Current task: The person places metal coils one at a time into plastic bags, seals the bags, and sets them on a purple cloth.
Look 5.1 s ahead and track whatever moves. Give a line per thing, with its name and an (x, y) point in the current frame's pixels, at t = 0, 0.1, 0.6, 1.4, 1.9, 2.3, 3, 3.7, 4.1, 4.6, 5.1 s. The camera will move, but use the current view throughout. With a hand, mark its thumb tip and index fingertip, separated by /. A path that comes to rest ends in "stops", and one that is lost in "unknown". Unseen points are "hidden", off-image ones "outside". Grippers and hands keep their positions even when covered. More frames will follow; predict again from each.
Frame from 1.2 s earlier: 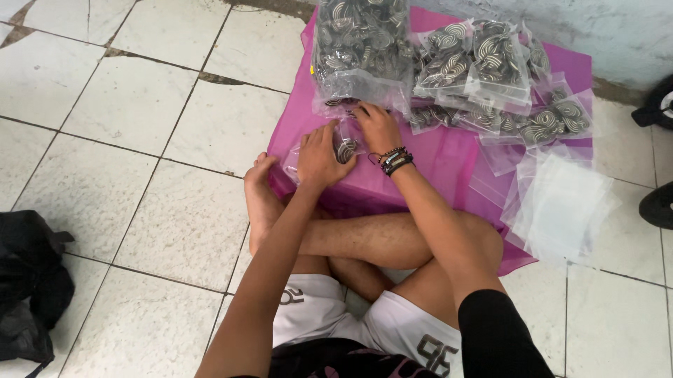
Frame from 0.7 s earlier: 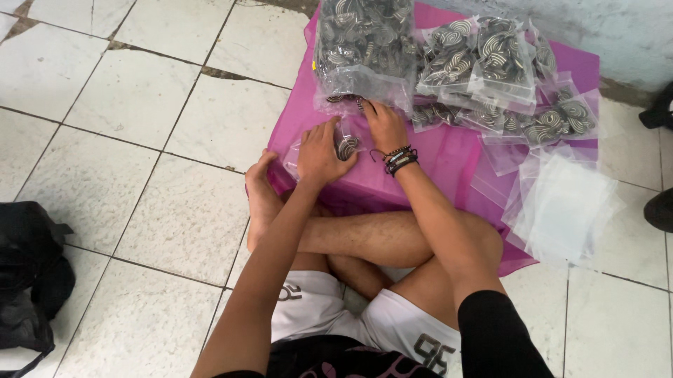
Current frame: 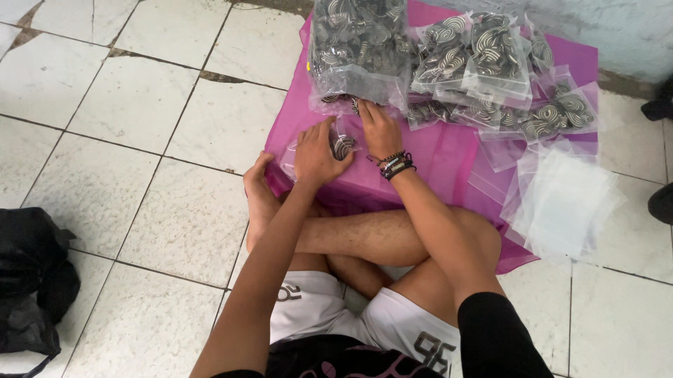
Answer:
small clear zip bag: (332, 146) (332, 146) (337, 145) (339, 145) (337, 145) (337, 143) (351, 113) (329, 128) (333, 131) stops
spiral metal coil: (355, 106) (356, 109) (358, 131) hidden hidden hidden hidden hidden hidden hidden hidden
left hand: (351, 155)/(334, 118) (352, 156)/(334, 119) (352, 158)/(334, 120) (354, 157)/(335, 119) (354, 157)/(335, 118) (353, 158)/(335, 119) (374, 133)/(337, 84) (352, 162)/(308, 102) (349, 158)/(310, 107) (351, 163)/(313, 111) (348, 161)/(311, 118)
right hand: (363, 113)/(358, 101) (363, 116)/(357, 105) (353, 134)/(351, 129) (345, 134)/(350, 124) (346, 127)/(344, 128) (351, 120)/(342, 131) (403, 109)/(377, 91) (360, 130)/(356, 112) (357, 107)/(357, 96) (358, 101)/(359, 98) (362, 102)/(363, 103)

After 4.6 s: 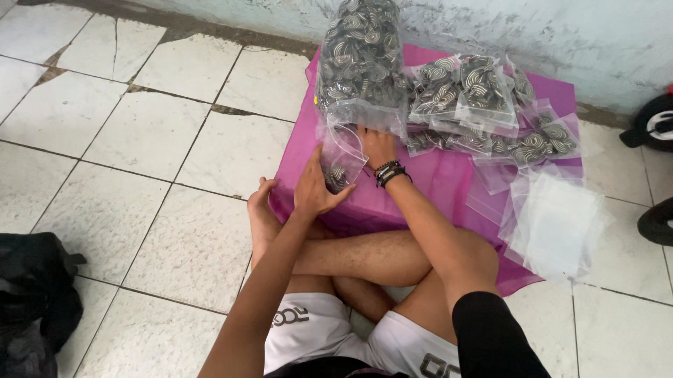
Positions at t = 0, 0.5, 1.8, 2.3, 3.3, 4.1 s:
spiral metal coil: hidden hidden (379, 140) (382, 137) (339, 172) (338, 172)
left hand: (356, 188)/(321, 141) (353, 187)/(319, 147) (358, 195)/(328, 153) (358, 193)/(329, 155) stops
right hand: (360, 132)/(362, 130) (364, 134)/(365, 134) (389, 148)/(387, 145) (388, 130)/(392, 131) (351, 146)/(359, 130) (362, 137)/(362, 139)

